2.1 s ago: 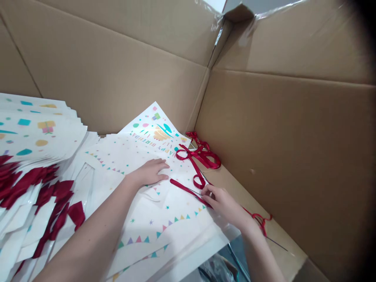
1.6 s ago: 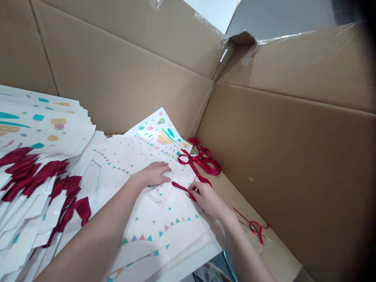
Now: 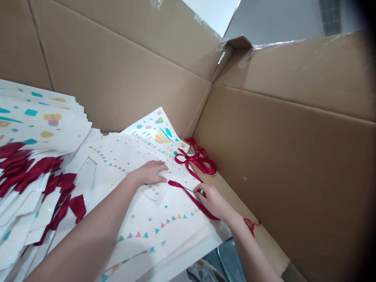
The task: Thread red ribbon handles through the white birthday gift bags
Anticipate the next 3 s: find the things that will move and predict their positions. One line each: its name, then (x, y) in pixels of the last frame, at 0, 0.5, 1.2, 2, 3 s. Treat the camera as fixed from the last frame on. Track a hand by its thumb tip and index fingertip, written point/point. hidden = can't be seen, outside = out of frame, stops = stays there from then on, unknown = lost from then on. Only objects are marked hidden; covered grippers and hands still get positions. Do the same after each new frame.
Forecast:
white birthday gift bag: (152, 153) (151, 152) (151, 149) stops
red satin ribbon: (191, 196) (195, 177) (194, 193) (203, 200) (201, 199)
thin metal threading rod: (191, 190) (186, 188) (210, 199) (225, 210) (215, 205)
right hand: (198, 192)/(195, 196) (186, 187)/(182, 189) (213, 201)/(209, 200) (233, 214)/(229, 212) (226, 209)/(221, 210)

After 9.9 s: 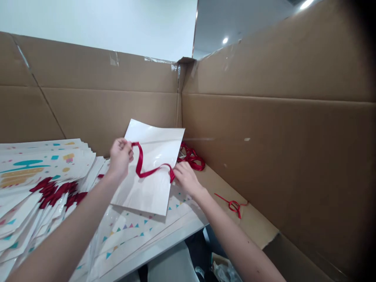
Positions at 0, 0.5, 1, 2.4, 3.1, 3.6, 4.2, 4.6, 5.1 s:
white birthday gift bag: (150, 167) (151, 182) (151, 182) (152, 177) (151, 176) (148, 169) stops
red satin ribbon: (147, 173) (150, 192) (147, 192) (214, 166) (215, 169) (195, 205) (187, 210) (187, 209) (176, 195)
thin metal threading rod: (182, 140) (169, 171) (175, 181) (246, 157) (241, 153) (237, 196) (225, 216) (225, 218) (225, 220)
left hand: (131, 142)/(127, 143) (134, 169)/(131, 170) (138, 172)/(137, 172) (123, 176)/(118, 174) (135, 175)/(130, 166) (159, 185)/(163, 182) (167, 192)/(166, 193) (167, 190)/(166, 191) (166, 188)/(165, 192)
right hand: (174, 173)/(172, 175) (175, 180)/(164, 177) (143, 172)/(142, 174) (236, 119)/(233, 123) (226, 131)/(224, 135) (186, 173)/(186, 180) (177, 193)/(177, 198) stops

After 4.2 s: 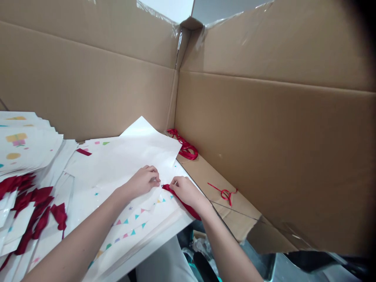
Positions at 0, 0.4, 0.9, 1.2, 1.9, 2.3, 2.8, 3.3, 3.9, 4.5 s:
red satin ribbon: (182, 202) (182, 201) (170, 187) (168, 187) (167, 188) (170, 196) (179, 199) (178, 195) (176, 193) (169, 187)
thin metal threading rod: (223, 207) (223, 210) (223, 211) (222, 212) (222, 207) (215, 202) (188, 191) (191, 193) (198, 200) (180, 188)
left hand: (159, 183)/(158, 184) (158, 181)/(157, 182) (157, 178)/(155, 182) (157, 178)/(156, 182) (158, 178)/(158, 182) (157, 180)/(161, 176) stops
right hand: (172, 185)/(172, 190) (173, 185)/(172, 190) (173, 183)/(171, 188) (172, 183)/(170, 187) (167, 182)/(166, 183) (162, 180)/(160, 179) (191, 190)/(187, 190) (197, 193)/(193, 192) (202, 200)/(199, 199) (184, 191)/(180, 191)

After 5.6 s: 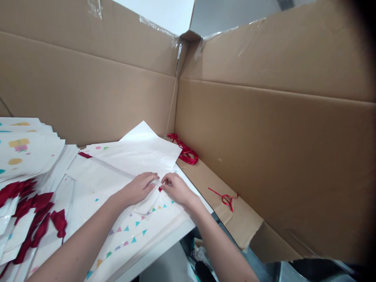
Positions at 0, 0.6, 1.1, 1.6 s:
white birthday gift bag: (135, 162) (134, 169) (153, 181) (153, 181)
red satin ribbon: (160, 189) (86, 165) (89, 192) (96, 187)
left hand: (154, 185)/(159, 181) (164, 179)/(164, 182) (105, 173)/(104, 173) (101, 191)/(98, 194)
right hand: (164, 186)/(163, 186) (170, 182)/(169, 189) (191, 180)/(193, 181) (192, 177)/(194, 179)

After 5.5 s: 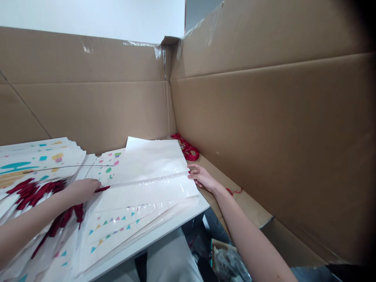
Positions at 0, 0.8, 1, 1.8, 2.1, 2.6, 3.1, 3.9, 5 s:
white birthday gift bag: (150, 178) (146, 180) (138, 183) (135, 180) stops
red satin ribbon: (102, 189) (177, 173) (177, 173) (177, 173) (177, 173) (177, 173) (177, 173) (177, 173) hidden
thin metal threading rod: (65, 166) (79, 163) (126, 153) (190, 184) (189, 179) (191, 176) (191, 180) (188, 152) (128, 123)
red satin ribbon: (190, 153) (190, 153) (190, 153) (190, 153) (189, 149) (177, 148) (133, 141) (118, 124) (100, 165)
left hand: (93, 192)/(95, 194) (109, 158)/(110, 162) (131, 157)/(136, 160) (176, 157)/(180, 159) (185, 157)/(188, 156) (176, 151)/(174, 157) (116, 139)/(117, 144) unknown
right hand: (189, 178)/(187, 168) (187, 181)/(182, 171) (178, 179)/(176, 169) (180, 158)/(179, 158) (182, 156)/(181, 156) (185, 153)/(183, 152) (180, 158)/(177, 157) (177, 137)/(177, 134) (121, 123)/(117, 124)

